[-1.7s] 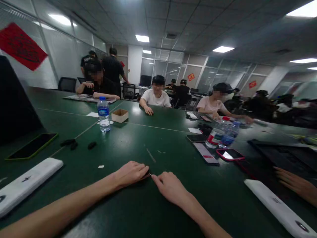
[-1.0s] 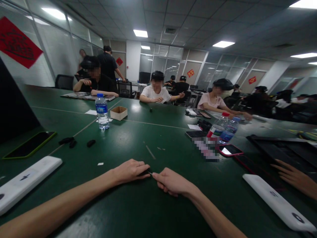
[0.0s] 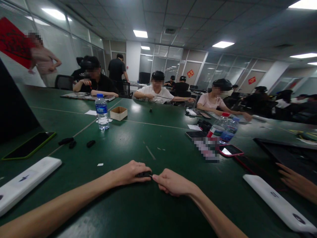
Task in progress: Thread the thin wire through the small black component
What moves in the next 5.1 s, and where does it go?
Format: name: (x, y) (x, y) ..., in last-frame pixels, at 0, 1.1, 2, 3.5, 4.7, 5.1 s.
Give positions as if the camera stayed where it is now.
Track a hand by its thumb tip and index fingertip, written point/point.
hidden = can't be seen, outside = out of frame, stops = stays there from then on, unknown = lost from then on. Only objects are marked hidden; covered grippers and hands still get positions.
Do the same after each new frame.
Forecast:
thin metal wire tool: (151, 176) (152, 168) stops
small black component: (146, 175) (144, 166) (141, 159) (129, 149) hidden hidden
left hand: (148, 180)/(152, 173) (151, 169)/(147, 165) (146, 160)/(145, 158) (129, 151)/(129, 148) (87, 136)/(86, 135) (86, 139)/(86, 136)
right hand: (153, 175)/(164, 190) (154, 169)/(159, 178) stops

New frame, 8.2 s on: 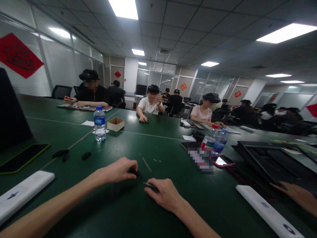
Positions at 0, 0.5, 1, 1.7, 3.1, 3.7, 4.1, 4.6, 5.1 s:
small black component: (133, 171) (88, 146) (78, 145) hidden hidden hidden hidden hidden hidden
left hand: (135, 177)/(136, 172) (87, 148)/(87, 146) (77, 148)/(78, 145) (83, 149)/(85, 145) (80, 149)/(83, 146) (81, 149)/(84, 146) (81, 148)/(83, 146) (83, 148)/(82, 148) unknown

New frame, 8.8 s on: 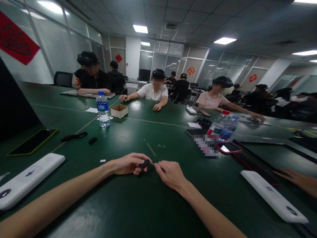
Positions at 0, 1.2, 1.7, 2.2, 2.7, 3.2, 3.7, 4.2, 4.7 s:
thin metal wire tool: (153, 164) (152, 165) (151, 163) (150, 165) (145, 172) (151, 163) stops
small black component: (145, 164) (144, 165) (144, 163) (142, 164) (143, 166) (145, 163) (117, 132) (81, 134) (78, 138)
small black component: (93, 141) (93, 141) (93, 141) (93, 141) (93, 141) (93, 141) (93, 141) (93, 141) (111, 149)
left hand: (145, 163)/(152, 161) (146, 161)/(150, 163) (148, 158)/(147, 161) (147, 158)/(146, 163) (148, 160)/(149, 165) (147, 155)/(147, 161) (121, 129)/(122, 131) (81, 141)/(79, 140) (102, 141)/(99, 139)
right hand: (156, 164)/(160, 172) (155, 165)/(159, 172) (155, 164)/(159, 169) (153, 167)/(157, 170) (148, 172)/(153, 174) (154, 165)/(158, 168) stops

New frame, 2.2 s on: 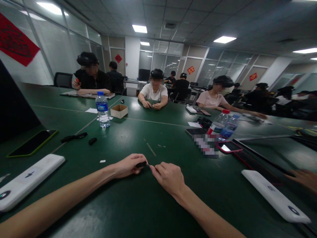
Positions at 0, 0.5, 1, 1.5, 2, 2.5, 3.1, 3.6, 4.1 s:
thin metal wire tool: (150, 165) (145, 172) (151, 163) (153, 161) (151, 161) (152, 161) (148, 165) (146, 167) (146, 167)
small black component: (141, 165) (143, 166) (144, 164) (117, 132) (81, 135) (78, 138) (73, 144) stops
small black component: (92, 141) (92, 141) (92, 141) (92, 141) (92, 141) (111, 150) (139, 163) (139, 166) (139, 167)
left hand: (147, 158)/(146, 163) (148, 161)/(149, 165) (147, 156)/(147, 162) (120, 129)/(122, 131) (81, 141)/(78, 141) (102, 142)/(98, 139) (143, 167)/(141, 162) (145, 170)/(141, 167) (145, 171)/(142, 167)
right hand: (153, 167)/(157, 170) (148, 172)/(153, 174) (154, 165)/(158, 168) (156, 162)/(159, 166) (154, 162)/(157, 167) (155, 162)/(158, 167) (152, 166)/(156, 170) (149, 167)/(154, 171) (150, 168)/(154, 171)

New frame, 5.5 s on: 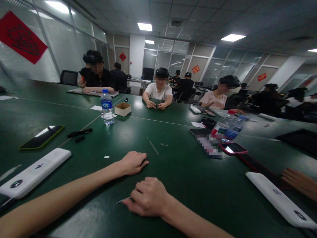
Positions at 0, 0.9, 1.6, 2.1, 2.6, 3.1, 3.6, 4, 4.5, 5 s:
thin metal wire tool: (123, 200) (150, 161) (149, 161) (150, 161) (149, 161) (149, 164) (149, 165) (126, 192) (148, 164) (149, 162)
right hand: (130, 198)/(138, 193) (153, 163)/(157, 167) (153, 163)/(157, 167) (153, 162)/(157, 168) (153, 163)/(157, 168) (151, 166)/(156, 170) (151, 168)/(157, 173) (131, 194)/(140, 192) (151, 165)/(156, 169) (152, 164)/(156, 168)

